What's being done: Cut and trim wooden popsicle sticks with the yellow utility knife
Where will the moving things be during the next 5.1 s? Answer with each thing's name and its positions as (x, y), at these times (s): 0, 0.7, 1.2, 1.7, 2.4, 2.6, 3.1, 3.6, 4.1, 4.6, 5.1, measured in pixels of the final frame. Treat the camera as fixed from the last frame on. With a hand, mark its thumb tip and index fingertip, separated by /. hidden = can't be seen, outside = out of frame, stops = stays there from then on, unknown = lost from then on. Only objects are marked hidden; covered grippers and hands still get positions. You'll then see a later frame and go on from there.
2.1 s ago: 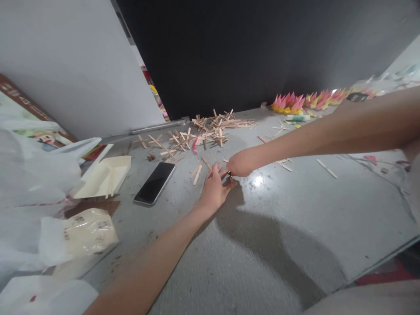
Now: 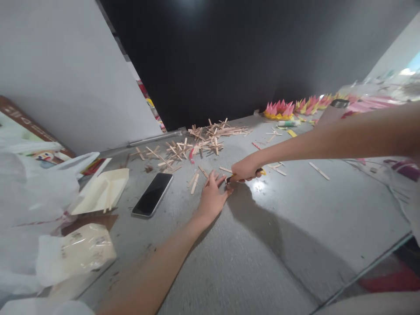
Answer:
yellow utility knife: (247, 176) (245, 177) (244, 191) (244, 192) (239, 189) (237, 190) (239, 190) (238, 182) stops
wooden popsicle stick: (226, 184) (226, 185) (227, 188) (227, 189) (230, 185) (230, 185) (218, 176) (218, 177) stops
left hand: (231, 189)/(219, 170) (231, 194)/(224, 172) (226, 194)/(230, 171) (229, 193)/(229, 171) (229, 195)/(231, 172) (227, 195)/(230, 173) (226, 182)/(216, 170) (224, 181)/(219, 179) (225, 181)/(220, 183) (225, 183)/(222, 183) (225, 184)/(223, 179)
right hand: (224, 175)/(241, 177) (234, 167)/(237, 176) (241, 188)/(229, 185) (240, 189)/(228, 187) (237, 187)/(232, 187) (236, 189)/(232, 187) (236, 191)/(230, 185) (235, 184)/(229, 184) (236, 185)/(227, 182) stops

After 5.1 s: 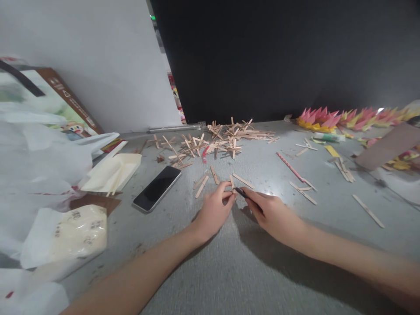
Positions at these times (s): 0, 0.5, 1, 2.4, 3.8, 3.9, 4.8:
left hand: (235, 195)/(235, 189) (235, 193)/(232, 186) (238, 191)/(232, 185) (239, 191)/(234, 186) (242, 196)/(237, 193) (241, 198)/(237, 193) (244, 204)/(241, 193)

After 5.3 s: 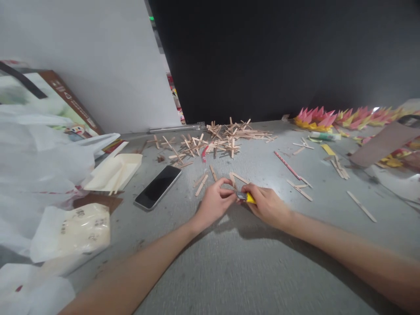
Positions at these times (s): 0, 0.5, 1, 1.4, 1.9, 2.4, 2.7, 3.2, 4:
left hand: (241, 196)/(234, 188) (237, 189)/(228, 188) (237, 190)/(230, 189) (236, 191)/(233, 183) (236, 194)/(235, 185) (235, 194)/(236, 186) (236, 195)/(236, 185) (236, 196)/(237, 185) (236, 189)/(236, 190)

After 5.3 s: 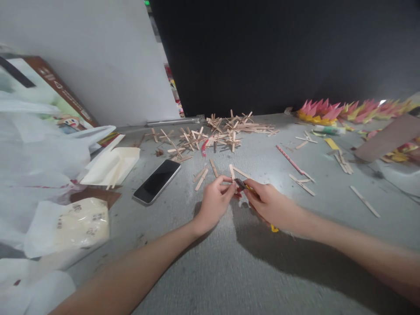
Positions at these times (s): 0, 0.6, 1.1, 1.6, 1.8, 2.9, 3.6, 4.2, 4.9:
yellow utility knife: (253, 193) (251, 193) (251, 192) (253, 192) (255, 188) (256, 187) (252, 187) (254, 188) (265, 171)
left hand: (238, 183)/(234, 186) (238, 183)/(235, 186) (238, 181)/(238, 187) (239, 181)/(238, 195) (238, 180)/(239, 193) (238, 180)/(239, 195) (237, 180)/(238, 196) (237, 181)/(237, 194) (240, 185)/(241, 188)
right hand: (247, 192)/(249, 200) (246, 194)/(246, 200) (245, 192)/(244, 198) (247, 190)/(249, 197) (245, 187)/(245, 194) (248, 188)/(250, 193) (253, 191)/(245, 188) (247, 188)/(246, 195) (248, 177)/(249, 168)

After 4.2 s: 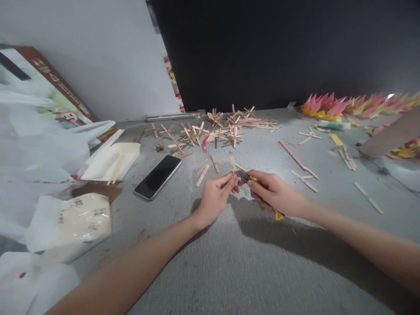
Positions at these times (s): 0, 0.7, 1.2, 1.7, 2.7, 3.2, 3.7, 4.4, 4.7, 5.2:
yellow utility knife: (256, 184) (267, 167) (264, 171) (261, 174) (263, 184) (258, 192) (254, 192) stops
wooden popsicle stick: (234, 171) (243, 171) (248, 178) (247, 178) (251, 194) (249, 194) (244, 192) (248, 195) stops
left hand: (238, 177)/(238, 190) (242, 180)/(243, 184) (244, 184)/(245, 188) (241, 182)/(243, 185) (245, 192)/(246, 193) stops
right hand: (248, 183)/(248, 191) (250, 173)/(251, 164) (247, 180)/(253, 177) (247, 182)/(253, 179) (263, 186)/(263, 187) (257, 194)/(260, 195) (265, 196)/(264, 196) (268, 196)/(264, 195) (264, 199)/(263, 196) (261, 198)/(261, 196)

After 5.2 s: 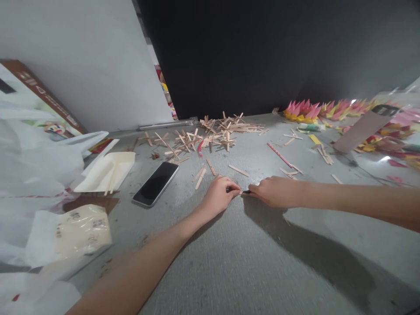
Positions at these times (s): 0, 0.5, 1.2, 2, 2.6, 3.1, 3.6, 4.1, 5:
yellow utility knife: (249, 192) (247, 191) (250, 191) (248, 192) (248, 192) (253, 163) (266, 162) (245, 180) (245, 182)
wooden popsicle stick: (243, 194) (241, 193) (243, 192) (242, 193) (242, 192) (247, 193) (232, 180) (225, 165) (226, 169)
left hand: (239, 192)/(241, 193) (239, 191)/(241, 192) (239, 191)/(241, 192) (239, 191)/(241, 191) (238, 190)/(240, 190) (241, 191)/(241, 193) (230, 182)/(231, 187) (225, 172)/(225, 170) (230, 180)/(227, 173)
right hand: (256, 195)/(256, 194) (263, 200)/(255, 196) (252, 195)/(255, 195) (262, 201)/(257, 200) (261, 202)/(254, 198) (253, 166)/(254, 171) (263, 162)/(261, 151) (243, 183)/(234, 172) (242, 185)/(233, 173)

